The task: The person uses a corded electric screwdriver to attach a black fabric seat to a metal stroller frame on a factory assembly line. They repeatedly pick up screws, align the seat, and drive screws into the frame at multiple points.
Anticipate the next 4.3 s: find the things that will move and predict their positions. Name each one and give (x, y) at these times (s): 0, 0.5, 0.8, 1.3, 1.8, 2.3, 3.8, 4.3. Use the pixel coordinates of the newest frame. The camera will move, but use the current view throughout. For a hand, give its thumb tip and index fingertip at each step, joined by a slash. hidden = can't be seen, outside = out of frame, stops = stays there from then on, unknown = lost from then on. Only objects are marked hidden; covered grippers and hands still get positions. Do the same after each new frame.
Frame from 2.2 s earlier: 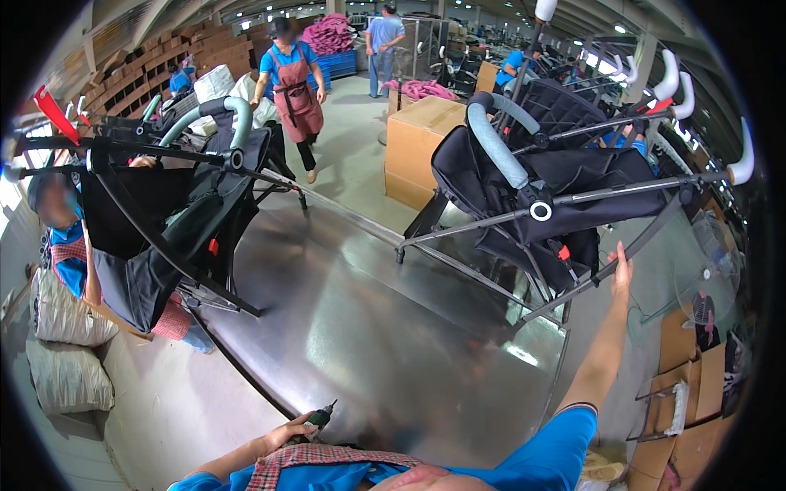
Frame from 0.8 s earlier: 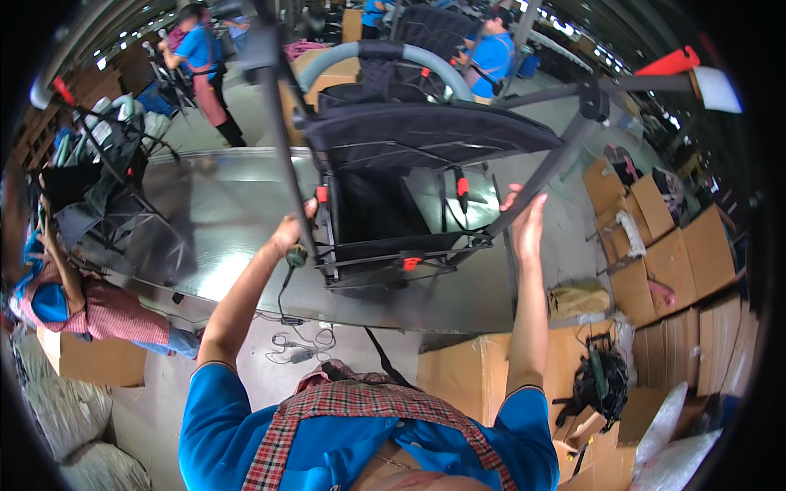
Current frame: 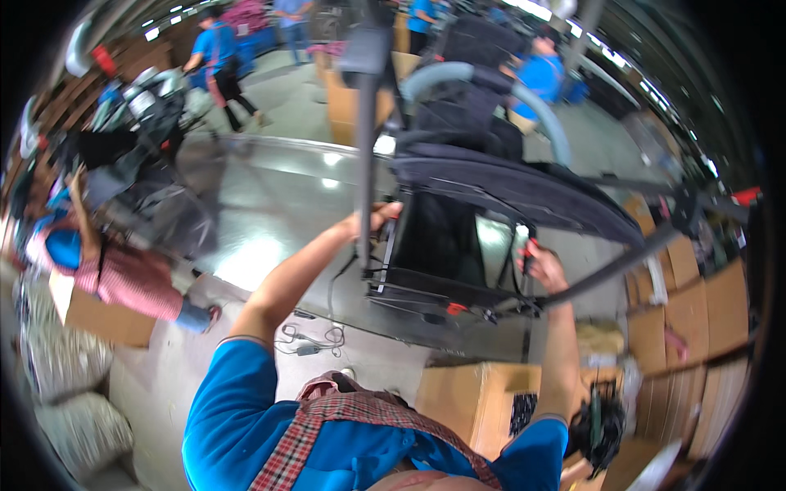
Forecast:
green corded electric screwdriver: (376, 228) (364, 237) (362, 238) (369, 253) (315, 322) (332, 365) (324, 376) (323, 378)
stroller frame with black fabric seat: (473, 203) (474, 201) (466, 194) (463, 216) (466, 213) (457, 216) (459, 220) (462, 220)
left hand: (402, 203)/(396, 219) (398, 200)/(393, 220) (397, 210)/(390, 221) (398, 221)/(398, 237) (333, 307)/(326, 293) (347, 352)/(352, 346) (338, 356)/(343, 363) (340, 361)/(346, 364)
right hand: (530, 240)/(524, 244) (533, 231)/(523, 239) (529, 234)/(520, 239) (537, 242)/(529, 245) (546, 253)/(540, 254) (545, 258)/(538, 257) (543, 269)/(538, 265) (546, 281)/(543, 275)

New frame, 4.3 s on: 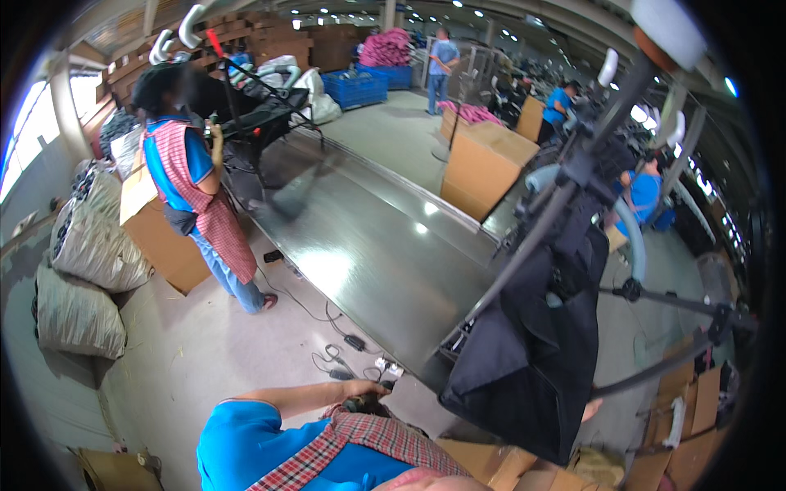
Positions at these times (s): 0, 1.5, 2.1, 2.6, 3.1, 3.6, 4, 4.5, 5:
green corded electric screwdriver: (364, 400) (416, 445) (397, 418) (365, 310) (417, 310) (419, 313) (415, 301) (385, 287) (395, 279)
stroller frame with black fabric seat: (550, 307) (534, 296) (534, 296) (534, 296) (534, 296) (534, 296) (551, 281) (556, 272) (557, 258)
small screw with black clip: hidden hidden hidden (552, 318) (515, 275) (519, 278) (522, 247) (473, 223) (479, 220)
left hand: (388, 392)/(389, 397) (435, 452)/(441, 447) (419, 418)/(425, 412) (350, 318)/(388, 279) (396, 333)/(454, 285) (383, 325)/(464, 294) (370, 312)/(464, 277) (348, 299)/(429, 258) (356, 290)/(437, 255)
right hand: (589, 385)/(587, 380) outside (544, 486)/(552, 484) (548, 324)/(555, 319) (516, 282)/(522, 268) (527, 283)/(524, 270) (565, 259)/(571, 259) (583, 277)/(582, 262) (627, 176)/(632, 171)

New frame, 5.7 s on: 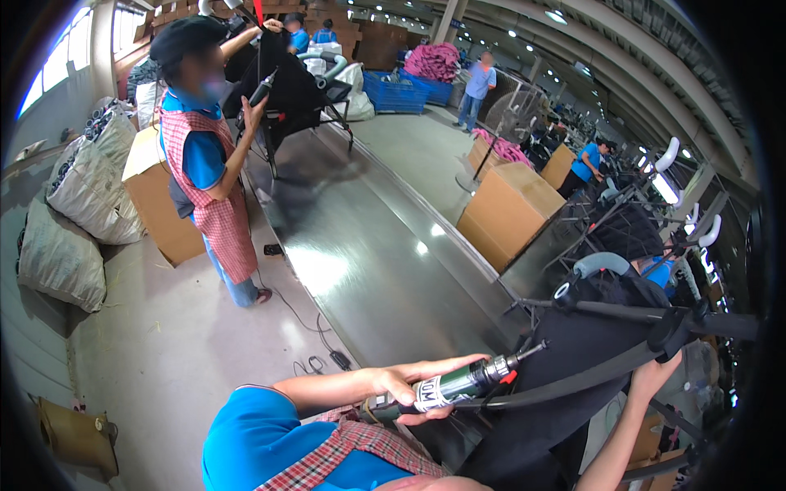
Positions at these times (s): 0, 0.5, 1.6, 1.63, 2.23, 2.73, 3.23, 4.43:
green corded electric screwdriver: (447, 388) (447, 396) (548, 390) (549, 391) (553, 388) (559, 391) (413, 371) (368, 454)
stroller frame with black fabric seat: (577, 374) (577, 388) (579, 389) (579, 389) (577, 394) (579, 390) (569, 391) (569, 391)
small screw with black clip: (544, 345) (535, 347) (642, 333) (643, 332) (646, 324) (654, 327) hidden hidden
left hand: (412, 404)/(485, 355) (409, 411)/(481, 359) (535, 429)/(582, 345) (537, 430)/(584, 345) (543, 433)/(587, 343) (558, 418)/(595, 347) (429, 352)/(437, 368) (401, 442)/(392, 457)
right hand: (651, 336)/(664, 328) (650, 321)/(655, 303) (648, 331)/(655, 306) (648, 330)/(655, 305) (639, 335)/(651, 307) (648, 333)/(655, 305) (629, 449)/(637, 438) outside

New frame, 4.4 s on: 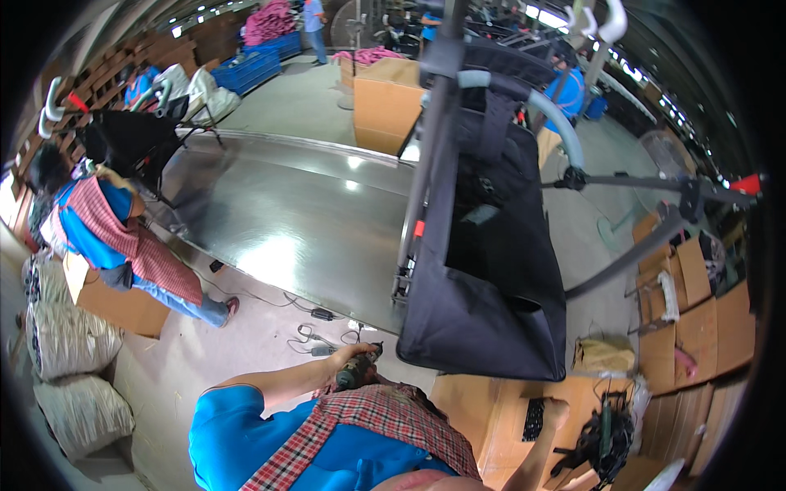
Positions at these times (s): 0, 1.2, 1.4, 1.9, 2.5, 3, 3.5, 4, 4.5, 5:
green corded electric screwdriver: (352, 371) (341, 303) (370, 295) (392, 281) (368, 261) (376, 202) (391, 202) (397, 197) (356, 253) (341, 369)
stroller frame with black fabric seat: (491, 221) (491, 221) (491, 221) (491, 221) (491, 221) (495, 209) (495, 203) (493, 200) (479, 204) (474, 190)
small screw with black clip: hidden (515, 220) (510, 216) (518, 201) (474, 165) (429, 106) (440, 104) (446, 101) hidden hidden
left hand: (374, 345)/(376, 363) (304, 348)/(382, 243) (336, 343)/(420, 244) (357, 327)/(435, 232) (328, 308)/(406, 209) (377, 227)/(392, 154) (403, 230)/(402, 149) (405, 219)/(413, 147) (357, 239)/(364, 211) (350, 347)/(350, 343)
right hand: (547, 398)/(551, 403) (510, 232)/(520, 211) (506, 226)/(514, 205) (517, 212)/(523, 192) (489, 171)/(502, 127) (455, 108)/(453, 87) (459, 109)/(453, 88) (462, 109)/(456, 91) (613, 179)/(617, 157) (522, 231)/(503, 229)

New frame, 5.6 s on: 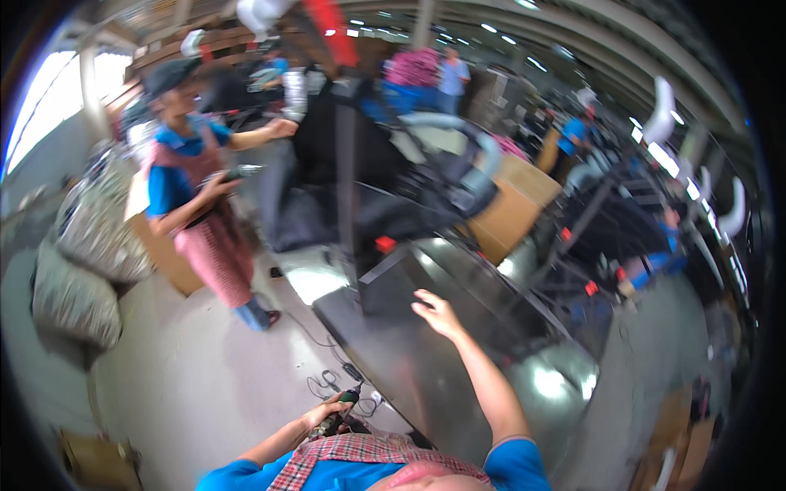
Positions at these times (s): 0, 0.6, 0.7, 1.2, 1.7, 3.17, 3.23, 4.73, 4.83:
green corded electric screwdriver: (336, 412) (389, 406) (388, 408) (391, 407) (406, 432) (451, 441) (448, 439) (439, 415) (448, 409)
stroller frame with black fabric seat: (368, 190) (274, 125) stops
stroller frame with black fabric seat: (608, 233) (607, 234) (607, 232) (603, 294) (597, 389) (588, 359) stops
small screw with black clip: hidden hidden hidden hidden hidden (534, 403) (530, 399) (518, 377) (522, 360)
left hand: (347, 404)/(349, 393) (396, 407)/(394, 402) (397, 407)/(392, 401) (394, 410)/(391, 400) (407, 438)/(420, 428) (443, 469)/(484, 407) (442, 467)/(481, 405) (431, 431)/(470, 384) (451, 427)/(476, 375)
right hand: (412, 306)/(416, 292) (572, 292)/(576, 301) (581, 282)/(581, 291) (525, 367)/(532, 375) (484, 444)/(499, 440) (529, 407)/(538, 396) (527, 404)/(535, 393) (513, 323)/(513, 340) (512, 329)/(512, 345)

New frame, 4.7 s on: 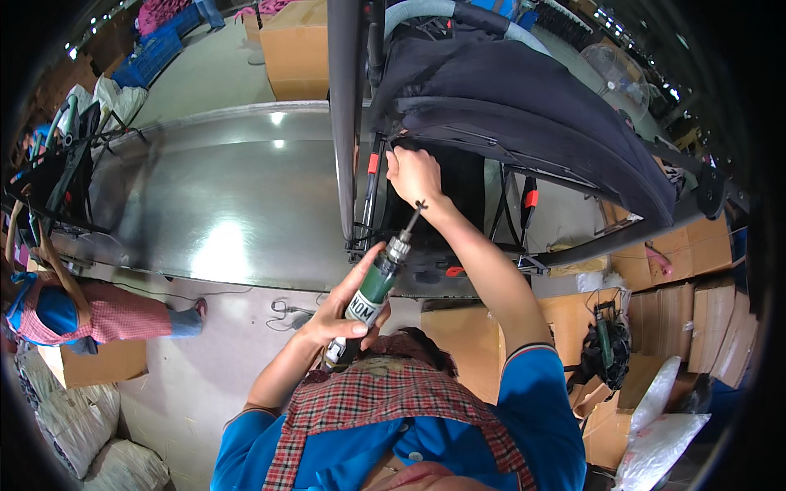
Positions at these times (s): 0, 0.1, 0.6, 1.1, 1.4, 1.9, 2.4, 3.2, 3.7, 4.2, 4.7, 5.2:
green corded electric screwdriver: (368, 300) (373, 286) (386, 228) (384, 227) (388, 225) (391, 218) (389, 219) (391, 217) (392, 213) (392, 215) (389, 205) (388, 204)
stroller frame with black fabric seat: (491, 141) (492, 145) (483, 147) (474, 140) (477, 132) (488, 134) (486, 136) (483, 132) (488, 133) (489, 132) (481, 121) (488, 127)
small screw with black clip: (421, 205) (414, 185) (390, 142) (387, 141) (387, 138) (390, 139) (388, 139) (390, 139) hidden hidden hidden hidden
left hand: (371, 328)/(378, 242) (389, 306)/(377, 229) (415, 234)/(367, 191) (416, 232)/(369, 187) (419, 230)/(370, 185) (420, 231)/(371, 184) (420, 233)/(370, 186) (421, 230)/(371, 183) (422, 228)/(374, 180) (421, 227)/(372, 180) (408, 226)/(370, 177) (413, 220)/(374, 170)
right hand: (384, 148)/(396, 164) (387, 154)/(398, 169) (393, 147)/(391, 141) (392, 146)/(390, 142) (393, 145)/(394, 142) (395, 146)/(395, 141) (394, 144)/(394, 138) (394, 144)/(396, 139) (392, 142)/(381, 149) (393, 144)/(394, 142) (391, 134)/(392, 137) (396, 137)/(397, 135)

